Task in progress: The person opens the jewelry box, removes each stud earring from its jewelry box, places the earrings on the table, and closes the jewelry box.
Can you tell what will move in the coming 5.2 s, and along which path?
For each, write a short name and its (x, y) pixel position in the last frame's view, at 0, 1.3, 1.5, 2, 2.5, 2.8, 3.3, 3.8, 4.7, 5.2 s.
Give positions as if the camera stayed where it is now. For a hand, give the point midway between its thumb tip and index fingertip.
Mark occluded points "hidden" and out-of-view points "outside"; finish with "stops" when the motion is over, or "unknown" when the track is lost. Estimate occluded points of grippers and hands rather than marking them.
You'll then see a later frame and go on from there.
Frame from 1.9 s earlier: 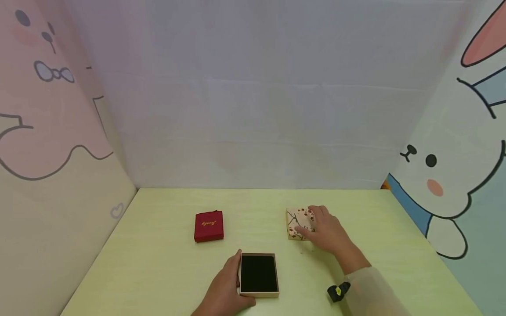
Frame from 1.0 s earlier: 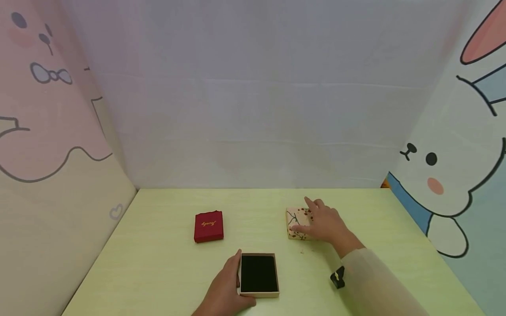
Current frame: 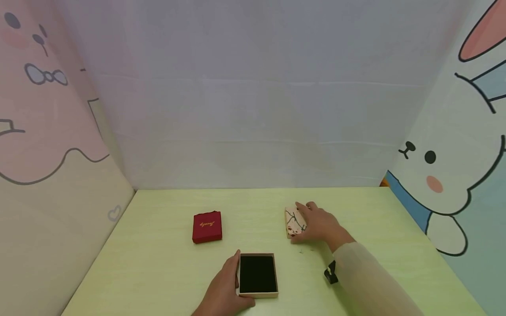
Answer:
cream floral box lid: (301, 221) (295, 223) (291, 229) (276, 247) (270, 251) (266, 258) (262, 266) (262, 268) (257, 270) (256, 271)
right hand: (292, 221) (288, 224) (283, 229) (268, 247) (261, 252) (257, 258) (254, 265) (253, 269) (248, 271) (247, 272)

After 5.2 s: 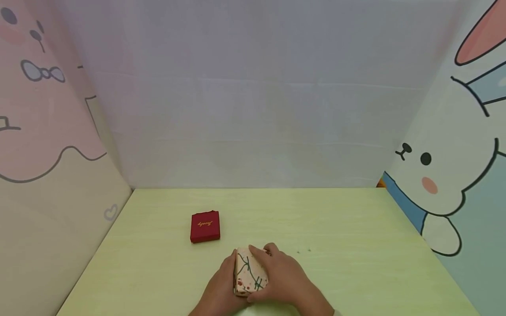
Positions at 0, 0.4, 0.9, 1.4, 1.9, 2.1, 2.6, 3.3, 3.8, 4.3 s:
cream floral box lid: (255, 270) (254, 272) (253, 273) (253, 273) (253, 274) (252, 274) (252, 274) (264, 259) (290, 233) (300, 220)
left hand: (246, 273) (245, 273) (245, 274) (246, 275) (246, 274) (246, 274) (246, 274) (258, 258) (281, 230) (292, 219)
right hand: (245, 272) (244, 274) (244, 276) (247, 276) (250, 277) (250, 275) (249, 274) (262, 259) (288, 233) (300, 221)

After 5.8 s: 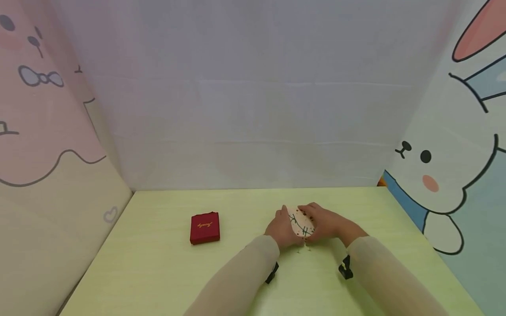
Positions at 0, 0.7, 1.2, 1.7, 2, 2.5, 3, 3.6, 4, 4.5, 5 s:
red box lid with gold lettering: (205, 226) (205, 226) (205, 226) (205, 226) (205, 226) (205, 226) (203, 225) (203, 225) (204, 226) (211, 228) (227, 237)
left hand: (293, 223) (290, 224) (276, 221) (246, 232) (225, 229) (197, 226) (195, 228) (199, 229) (200, 231) (207, 232) (221, 241)
right hand: (299, 223) (305, 220) (294, 214) (252, 218) (234, 218) (215, 219) (208, 222) (206, 228) (206, 228) (213, 229) (228, 238)

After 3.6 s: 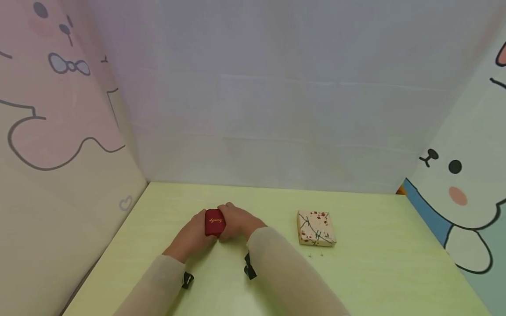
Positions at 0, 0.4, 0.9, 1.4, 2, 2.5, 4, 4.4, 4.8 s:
red box lid with gold lettering: (216, 221) (217, 223) (224, 225) (240, 236) (258, 256) (263, 270) (262, 272) stops
left hand: (211, 225) (211, 227) (219, 228) (232, 239) (250, 258) (252, 273) stops
right hand: (217, 224) (217, 224) (224, 226) (240, 236) (257, 256) (260, 271) (255, 273) stops

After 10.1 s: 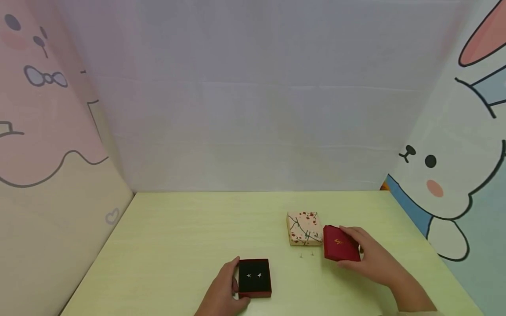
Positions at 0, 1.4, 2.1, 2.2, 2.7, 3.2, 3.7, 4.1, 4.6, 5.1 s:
red box lid with gold lettering: (341, 243) (337, 230) stops
right hand: (335, 245) (336, 235) (338, 230) (336, 228) (318, 221) (280, 241) (269, 257) (264, 267) (260, 270) (256, 273)

